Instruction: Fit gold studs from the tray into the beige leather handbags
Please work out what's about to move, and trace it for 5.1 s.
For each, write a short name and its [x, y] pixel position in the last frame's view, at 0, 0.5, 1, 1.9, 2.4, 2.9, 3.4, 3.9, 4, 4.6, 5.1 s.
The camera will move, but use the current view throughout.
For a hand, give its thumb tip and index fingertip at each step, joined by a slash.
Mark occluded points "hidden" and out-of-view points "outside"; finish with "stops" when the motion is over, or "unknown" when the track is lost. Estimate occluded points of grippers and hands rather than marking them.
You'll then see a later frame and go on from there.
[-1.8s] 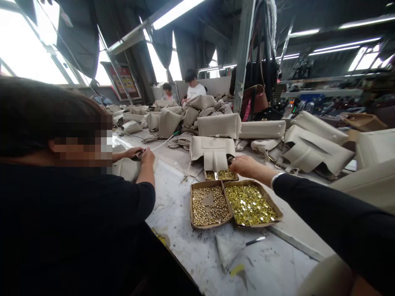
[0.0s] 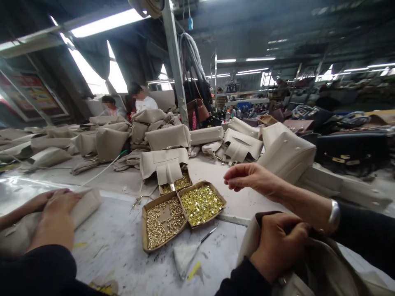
beige leather handbag with flap: [309, 271] [325, 282] [320, 279] [319, 282] [319, 281] [321, 281] [322, 282] [323, 284] [324, 284] [326, 286] [327, 288]
small gold stud: [225, 181] [304, 197] [303, 209] [300, 210] [300, 210] [301, 209] [301, 211] [302, 213] stops
left hand: [306, 226]/[314, 230] [298, 215]/[303, 216] [299, 215]/[303, 212] [300, 216]/[306, 213] [300, 216]/[307, 212] [301, 216]/[307, 212] [300, 218]/[307, 214] [302, 219]/[309, 217] [302, 220]/[310, 219] [304, 223]/[312, 223] [302, 221]/[308, 221]
right hand: [228, 184]/[226, 179] [305, 195]/[303, 198] [307, 207]/[305, 210] [304, 208]/[302, 211] [304, 209]/[302, 212] [304, 208]/[302, 209] [303, 211]/[299, 209] [306, 215]/[304, 214] [306, 216]/[303, 213] [309, 218]/[310, 219] [305, 215]/[303, 213]

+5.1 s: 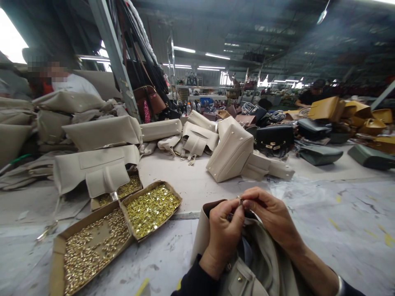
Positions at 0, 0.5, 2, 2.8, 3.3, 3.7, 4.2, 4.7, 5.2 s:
beige leather handbag with flap: [257, 263] [257, 263] [257, 264] [256, 269] [260, 278] outside outside [288, 287] [270, 278]
left hand: [242, 207]/[246, 205] [243, 207]/[248, 204] [243, 208]/[249, 204] [241, 207]/[245, 203] [234, 210]/[245, 210] [227, 209]/[238, 197] [232, 214]/[240, 193] [255, 206]/[265, 197] [229, 195]/[218, 201]
right hand: [244, 202]/[243, 200] [245, 201]/[245, 203] [245, 199]/[246, 199] [247, 205]/[243, 203] [253, 214]/[250, 214] [256, 232]/[253, 236] [264, 203]/[263, 207] [270, 223]/[267, 229] [234, 212]/[236, 218]

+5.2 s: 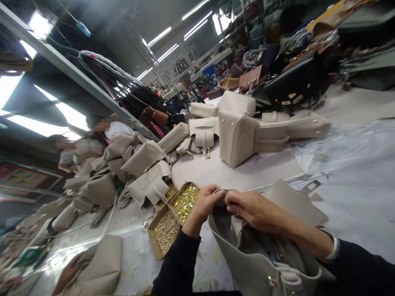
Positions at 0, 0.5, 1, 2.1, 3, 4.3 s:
beige leather handbag with flap: [265, 255] [252, 254] [252, 255] [253, 260] [259, 259] [261, 262]
left hand: [227, 191]/[223, 195] [218, 205]/[218, 200] [220, 203]/[221, 196] [219, 201]/[223, 201] [223, 203]/[222, 211] [224, 204]/[225, 211]
right hand: [231, 206]/[233, 212] [223, 209]/[225, 214] [229, 208]/[230, 212] [226, 221]/[225, 229] [229, 206]/[232, 207] [234, 213]/[236, 212]

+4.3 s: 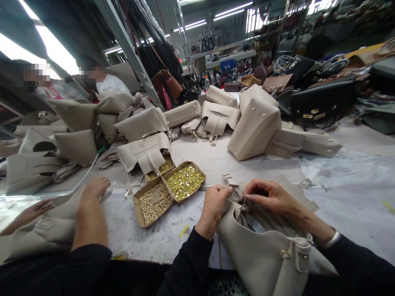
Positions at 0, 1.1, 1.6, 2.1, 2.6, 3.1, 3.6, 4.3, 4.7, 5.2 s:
beige leather handbag with flap: [265, 245] [269, 248] [269, 249] [266, 247] [263, 241] [263, 241] [264, 243] [261, 237] [262, 238] [260, 241]
right hand: [247, 197]/[247, 197] [239, 194]/[240, 193] [239, 192]/[242, 196] [238, 191]/[241, 195] [238, 191]/[241, 195] [239, 191]/[239, 196] [237, 193]/[239, 196] [239, 194]/[240, 197] [241, 195]/[240, 197] [237, 192]/[239, 195]

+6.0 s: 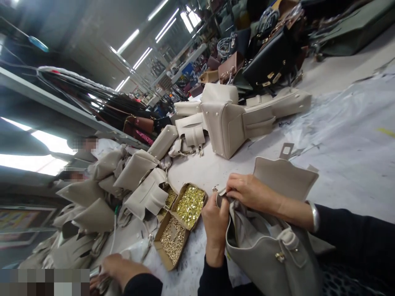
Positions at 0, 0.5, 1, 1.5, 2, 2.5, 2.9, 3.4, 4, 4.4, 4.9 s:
beige leather handbag with flap: [268, 240] [266, 242] [267, 238] [264, 238] [258, 242] [257, 244] [258, 245] [258, 244] [259, 237] [264, 239] [267, 247]
left hand: [223, 198]/[224, 200] [219, 197]/[218, 199] [220, 194]/[222, 196] [220, 198]/[219, 192] [217, 199]/[217, 195] [216, 200]/[216, 196] [212, 203]/[216, 204] [217, 199]/[219, 204] [215, 197]/[220, 200] [216, 203]/[220, 207] [216, 211]/[211, 202]
right hand: [229, 192]/[229, 195] [227, 192]/[227, 196] [230, 189]/[228, 191] [226, 194]/[221, 187] [222, 196]/[219, 191] [220, 190]/[220, 191] [219, 191]/[221, 193] [219, 191]/[222, 194] [221, 191]/[221, 194] [220, 194]/[222, 197] [220, 205]/[218, 204]

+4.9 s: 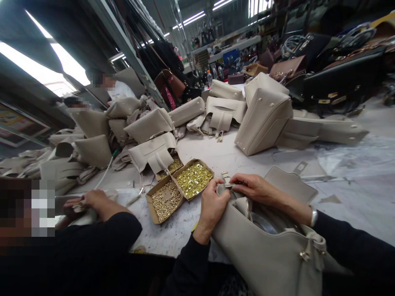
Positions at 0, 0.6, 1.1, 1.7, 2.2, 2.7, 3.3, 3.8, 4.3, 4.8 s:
beige leather handbag with flap: [270, 240] [268, 241] [267, 243] [270, 247] [272, 252] [273, 248] [275, 246] [274, 246] [278, 247] [278, 248]
left hand: [225, 192]/[223, 182] [224, 192]/[224, 185] [228, 198]/[229, 184] [232, 194]/[230, 187] [233, 193]/[232, 186] [234, 191]/[236, 185] [235, 190]/[239, 183] [238, 192]/[241, 185] stops
right hand: [233, 188]/[230, 187] [244, 188]/[243, 186] [241, 195]/[240, 193] [241, 201]/[241, 205] [244, 199]/[236, 203] [245, 200]/[238, 201] [243, 195]/[241, 198] [248, 197]/[243, 199] stops

